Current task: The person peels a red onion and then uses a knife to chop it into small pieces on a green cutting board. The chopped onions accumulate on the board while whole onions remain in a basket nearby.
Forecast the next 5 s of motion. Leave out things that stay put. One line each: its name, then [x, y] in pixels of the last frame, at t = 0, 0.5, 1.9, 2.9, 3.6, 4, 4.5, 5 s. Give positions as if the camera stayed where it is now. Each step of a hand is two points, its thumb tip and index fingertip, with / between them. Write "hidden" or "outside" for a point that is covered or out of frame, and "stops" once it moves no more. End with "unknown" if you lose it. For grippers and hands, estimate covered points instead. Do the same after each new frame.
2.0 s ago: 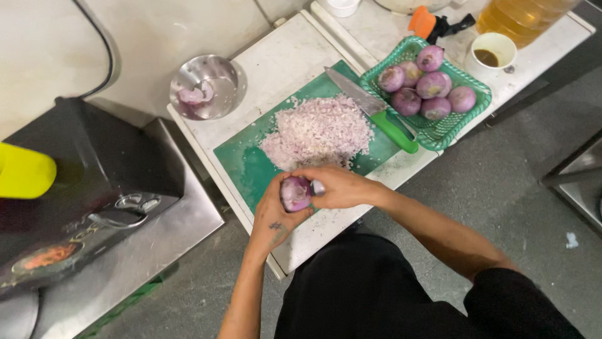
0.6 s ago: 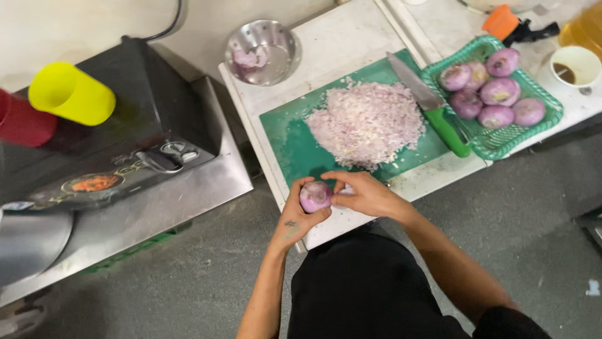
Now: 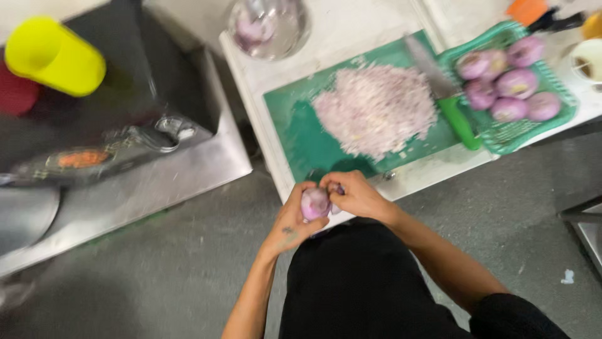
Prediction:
red onion: [315, 202] [304, 216] [311, 204] [327, 201] [293, 184] [289, 172] [300, 169] [321, 170]
green-handled knife: [444, 93] [444, 93] [444, 93] [444, 93] [444, 93] [445, 106] [466, 110] [351, 166]
onion peel: [337, 191] [322, 208] hidden hidden [280, 25] stops
left hand: [325, 221]/[314, 185] [313, 230]/[308, 192] [323, 224]/[304, 195] [332, 225]/[316, 193] [310, 190]/[283, 170] [303, 181]/[279, 161] [313, 178]/[291, 156] [321, 187]/[323, 162]
right hand: [332, 194]/[321, 185] [318, 223]/[305, 203] [306, 203]/[291, 188] [339, 208]/[328, 193] [276, 19]/outside [461, 149]/[479, 126] [459, 143]/[477, 119] [357, 187]/[359, 165]

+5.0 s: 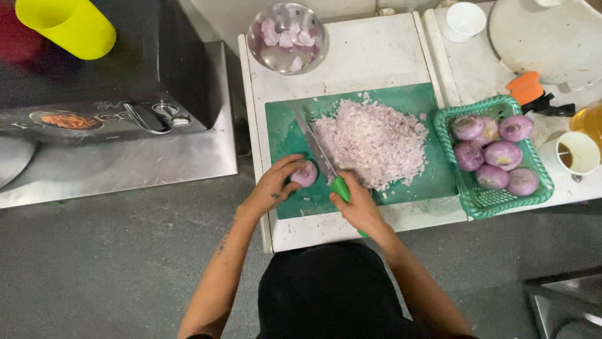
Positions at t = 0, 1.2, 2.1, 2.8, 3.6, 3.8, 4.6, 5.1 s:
red onion: [303, 173] [306, 165] stops
green-handled knife: [332, 176] [334, 180] [332, 176] [323, 170] [322, 175] [329, 183] [350, 180] [335, 177]
left hand: [299, 189]/[306, 166] [299, 180]/[305, 163] [301, 176]/[306, 161] [301, 178]/[308, 163] [301, 177]/[306, 164] [301, 177]/[307, 163] [297, 168]/[297, 149] [303, 181]/[308, 149]
right hand: [333, 197]/[339, 178] [337, 205]/[341, 184] [334, 197]/[337, 178] [323, 188]/[327, 174] [321, 193]/[324, 174] [331, 206]/[335, 185] [344, 200]/[355, 182] [333, 194]/[338, 177]

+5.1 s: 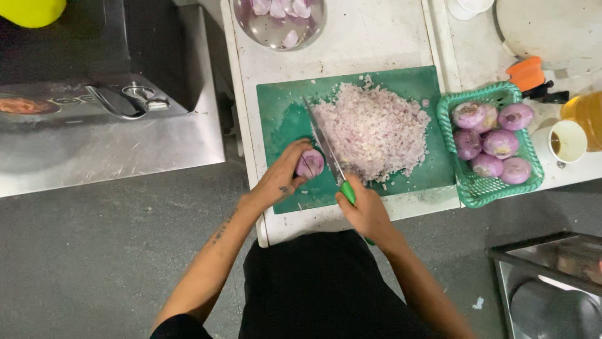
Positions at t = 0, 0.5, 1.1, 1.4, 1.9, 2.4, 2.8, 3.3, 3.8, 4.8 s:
green-handled knife: [340, 176] [342, 184] [328, 171] [327, 166] [329, 177] [330, 174] [328, 173] [329, 177] [338, 188] [326, 183]
left hand: [306, 182]/[312, 147] [302, 177]/[315, 165] [300, 174]/[311, 164] [304, 177]/[316, 166] [303, 180]/[312, 170] [303, 174]/[312, 165] [304, 173]/[311, 164] [302, 174]/[310, 164] [303, 171]/[309, 163] [302, 174]/[306, 166]
right hand: [338, 196]/[343, 177] [342, 204]/[347, 187] [332, 191]/[335, 176] [329, 184]/[333, 170] [333, 199]/[336, 178] [332, 193]/[335, 178] [333, 195]/[335, 175] [332, 196]/[335, 178] [341, 211]/[345, 195] [328, 201]/[332, 188]

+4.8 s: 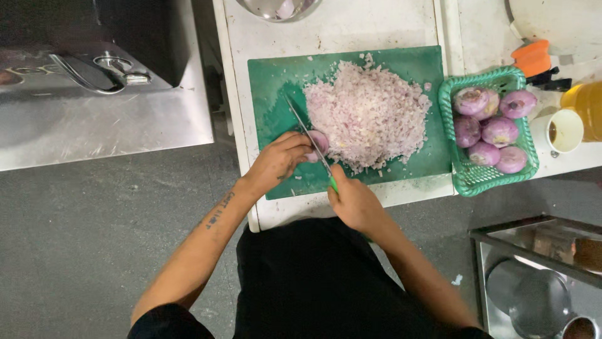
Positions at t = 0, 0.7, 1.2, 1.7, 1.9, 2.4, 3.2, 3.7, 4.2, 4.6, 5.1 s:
green-handled knife: [328, 170] [353, 161] [336, 167] [325, 158] [333, 168] [333, 168] [332, 174] [321, 167] [354, 171] [338, 175] [338, 175]
left hand: [304, 161]/[309, 153] [316, 165]/[309, 129] [310, 171]/[308, 139] [306, 165]/[310, 147] [307, 166]/[311, 145] [306, 167]/[310, 147] [308, 167]/[308, 145] [305, 164]/[306, 143] [311, 175]/[312, 139] [312, 173]/[314, 148] [310, 173]/[315, 147]
right hand: [330, 188]/[335, 176] [351, 183]/[359, 172] [335, 185]/[341, 172] [328, 177]/[333, 165] [334, 187]/[339, 171] [334, 189]/[338, 171] [334, 196]/[338, 177] [320, 186]/[326, 174] [352, 194]/[360, 177] [337, 194]/[343, 178] [340, 197]/[346, 183]

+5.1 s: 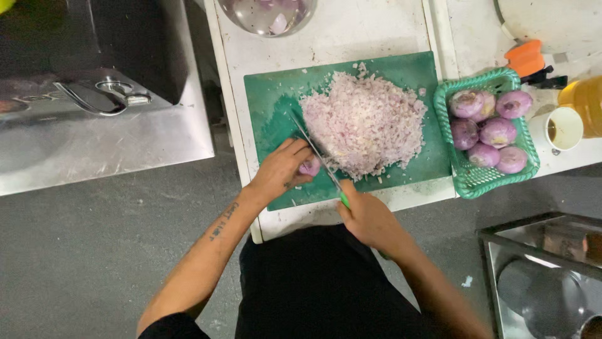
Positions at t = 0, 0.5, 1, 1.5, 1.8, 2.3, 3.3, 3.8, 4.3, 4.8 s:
green-handled knife: [337, 184] [328, 175] [334, 184] [326, 179] [339, 194] [322, 177] [324, 181] [324, 182] [378, 193] [433, 192]
cut onion half: hidden hidden hidden hidden hidden hidden hidden [317, 155] [310, 153] [385, 101]
left hand: [309, 183]/[314, 157] [310, 182]/[313, 159] [310, 181]/[310, 159] [311, 182]/[308, 163] [311, 181]/[308, 162] [311, 179]/[308, 164] [308, 178]/[306, 153] [307, 178]/[298, 147] [317, 166]/[306, 131] [385, 119]/[383, 81]
right hand: [339, 206]/[345, 192] [329, 192]/[335, 181] [339, 203]/[343, 190] [329, 196]/[335, 186] [343, 218]/[345, 202] [325, 195]/[329, 180] [327, 200]/[333, 185] [326, 201]/[334, 188] [372, 214]/[381, 199] [422, 208]/[427, 198]

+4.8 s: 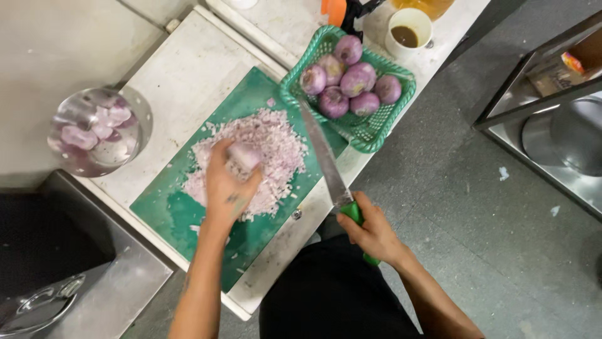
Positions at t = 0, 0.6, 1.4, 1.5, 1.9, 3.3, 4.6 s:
red onion: hidden [204, 216] [179, 281] [183, 284] [212, 241] [225, 240] [224, 236]
green-handled knife: [341, 195] [356, 169] [255, 245] [260, 249] [278, 228] [264, 237] [267, 242]
cut onion half: [244, 156] [332, 109] stops
left hand: [256, 168]/[231, 142] [268, 157]/[240, 128] [210, 269]/[175, 256] [212, 273]/[174, 259] [231, 242]/[203, 226] [232, 241]/[223, 231] [231, 241]/[222, 232]
right hand: [338, 217]/[341, 203] [353, 196]/[357, 182] [269, 264]/[261, 246] [273, 263]/[264, 246] [288, 246]/[280, 224] [282, 250]/[276, 237] [274, 251]/[267, 234]

